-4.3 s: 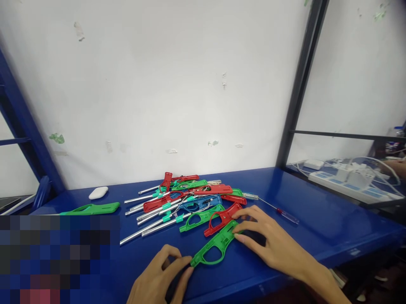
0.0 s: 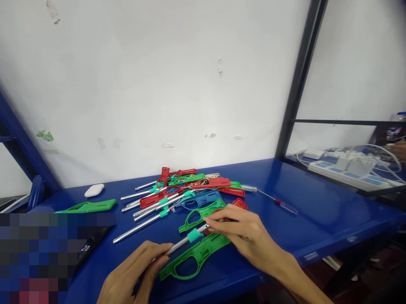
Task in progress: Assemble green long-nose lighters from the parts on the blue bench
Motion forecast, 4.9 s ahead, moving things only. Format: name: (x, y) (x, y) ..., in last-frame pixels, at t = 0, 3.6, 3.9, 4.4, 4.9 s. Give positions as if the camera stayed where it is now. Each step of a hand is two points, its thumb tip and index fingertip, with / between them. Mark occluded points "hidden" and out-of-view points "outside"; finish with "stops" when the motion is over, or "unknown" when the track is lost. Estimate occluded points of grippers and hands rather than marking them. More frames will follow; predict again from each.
green lighter shell half: (198, 253) (200, 256) (200, 257) (197, 255) (193, 260)
metal nozzle tube with teal collar and wires: (189, 238) (152, 286) (148, 284) (146, 287) (145, 288)
left hand: (166, 254)/(166, 240) outside/(160, 296) (136, 296)/(165, 271) (145, 297)/(166, 274) (156, 293)/(167, 276)
right hand: (216, 229)/(200, 224) (177, 291)/(164, 278) (176, 289)/(163, 273) (176, 289)/(164, 278) (190, 290)/(176, 250)

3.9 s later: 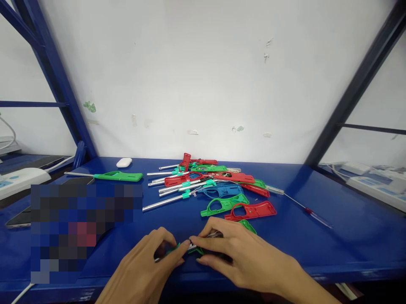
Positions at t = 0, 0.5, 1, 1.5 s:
left hand: (161, 258)/(188, 245) (172, 261)/(190, 247) (183, 261)/(191, 249) (180, 260)/(191, 248)
right hand: (200, 263)/(187, 246) (201, 262)/(188, 250) (213, 268)/(201, 229) (222, 264)/(211, 234)

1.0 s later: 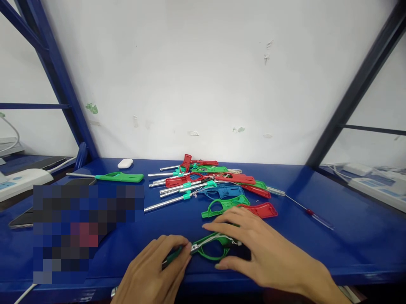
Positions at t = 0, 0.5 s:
right hand: (215, 270)/(202, 231) (223, 266)/(212, 236)

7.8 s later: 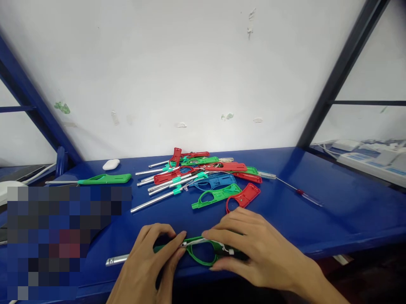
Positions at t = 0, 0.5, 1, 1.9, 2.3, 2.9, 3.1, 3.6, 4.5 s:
green lighter shell half: (211, 247) (217, 242) (219, 241) (218, 236) (215, 236) (211, 237) (213, 237) (215, 239) (218, 240)
metal nozzle tube with teal collar and wires: (167, 250) (171, 246) (176, 244) (175, 241) (173, 242) (168, 243) (169, 243) (170, 244) (172, 244)
small teal plastic trigger: hidden hidden hidden hidden (223, 181) (198, 229) (199, 228) (201, 232) (209, 240)
left hand: (183, 248)/(187, 232) (189, 247)/(202, 233) (194, 238)/(207, 231) (189, 237)/(203, 225) unknown
right hand: (213, 270)/(204, 239) (228, 249)/(227, 241) (230, 247)/(224, 246) (232, 192)/(229, 186) (227, 184)/(227, 186) (202, 230)/(200, 221) (214, 236)/(217, 228) (220, 236)/(220, 233) (222, 240)/(223, 238)

